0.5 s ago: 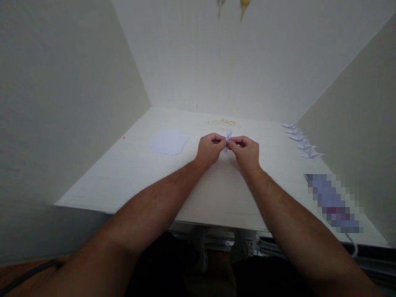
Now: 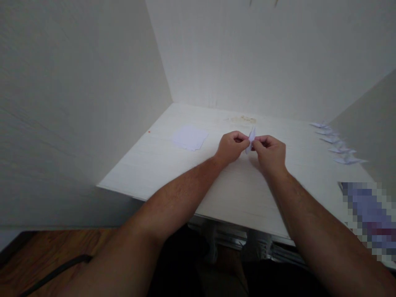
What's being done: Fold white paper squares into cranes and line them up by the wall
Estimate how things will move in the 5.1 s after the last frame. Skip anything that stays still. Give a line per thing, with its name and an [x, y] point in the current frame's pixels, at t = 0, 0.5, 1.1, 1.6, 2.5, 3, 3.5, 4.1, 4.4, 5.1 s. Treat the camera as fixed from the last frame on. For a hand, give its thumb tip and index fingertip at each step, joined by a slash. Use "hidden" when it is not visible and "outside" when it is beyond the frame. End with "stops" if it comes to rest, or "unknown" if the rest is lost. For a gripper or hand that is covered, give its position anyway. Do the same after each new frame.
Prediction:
right hand: [253, 142]/[252, 142] [255, 145]/[255, 143] [253, 140]/[256, 136] [250, 140]/[252, 139] [247, 139]/[251, 142] [250, 138]/[253, 141] [250, 137]/[253, 140] [253, 134]/[255, 137] stops

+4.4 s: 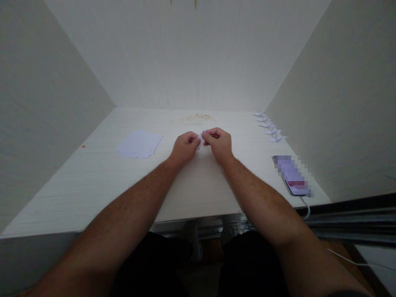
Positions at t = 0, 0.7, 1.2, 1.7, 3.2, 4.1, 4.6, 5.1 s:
partly folded white paper crane: [201, 139] [203, 140] [202, 139] [203, 139] [201, 185] [210, 162] [212, 164] [212, 168]
left hand: [201, 139]/[199, 144] [202, 141]/[200, 144] [203, 137]/[199, 143] [205, 139]/[200, 143] [204, 179]/[201, 179] [213, 155]/[211, 156] [215, 158]/[212, 160] unknown
right hand: [201, 132]/[205, 134] [203, 130]/[207, 134] [200, 134]/[203, 137] [202, 134]/[205, 137] [201, 171]/[207, 174] [213, 148]/[216, 150] [216, 149]/[221, 152] [215, 152]/[219, 155]

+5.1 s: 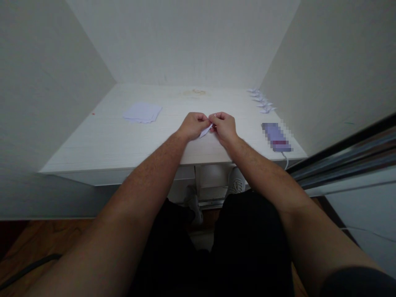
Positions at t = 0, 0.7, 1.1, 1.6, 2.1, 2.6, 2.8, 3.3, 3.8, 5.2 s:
partly folded white paper crane: [206, 130] [209, 125] [209, 123] [209, 122] [204, 117] [204, 117] [204, 117] [204, 116] [202, 115] [208, 124]
right hand: [208, 116]/[212, 118] [210, 116]/[212, 118] [210, 116]/[212, 119] [210, 117]/[213, 119] [210, 116]/[213, 117] [206, 120]/[208, 124] [206, 122]/[208, 126] [205, 121]/[208, 126] [204, 121]/[206, 127] [209, 117]/[212, 119]

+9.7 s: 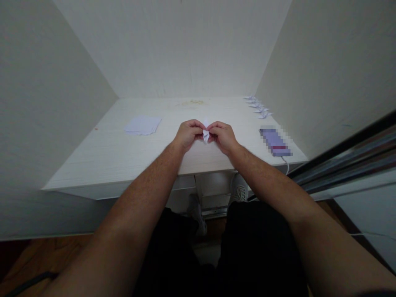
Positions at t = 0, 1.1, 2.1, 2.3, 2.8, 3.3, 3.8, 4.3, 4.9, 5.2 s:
partly folded white paper crane: [206, 135] [206, 130] [204, 126] [204, 126] [204, 126] stops

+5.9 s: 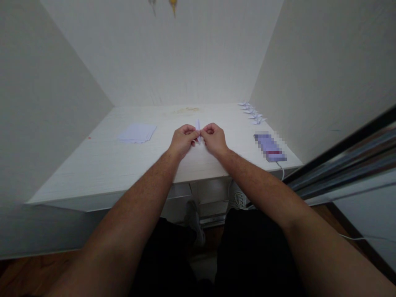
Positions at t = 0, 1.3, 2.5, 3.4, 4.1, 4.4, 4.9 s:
partly folded white paper crane: [199, 133] [199, 135] [200, 140] stops

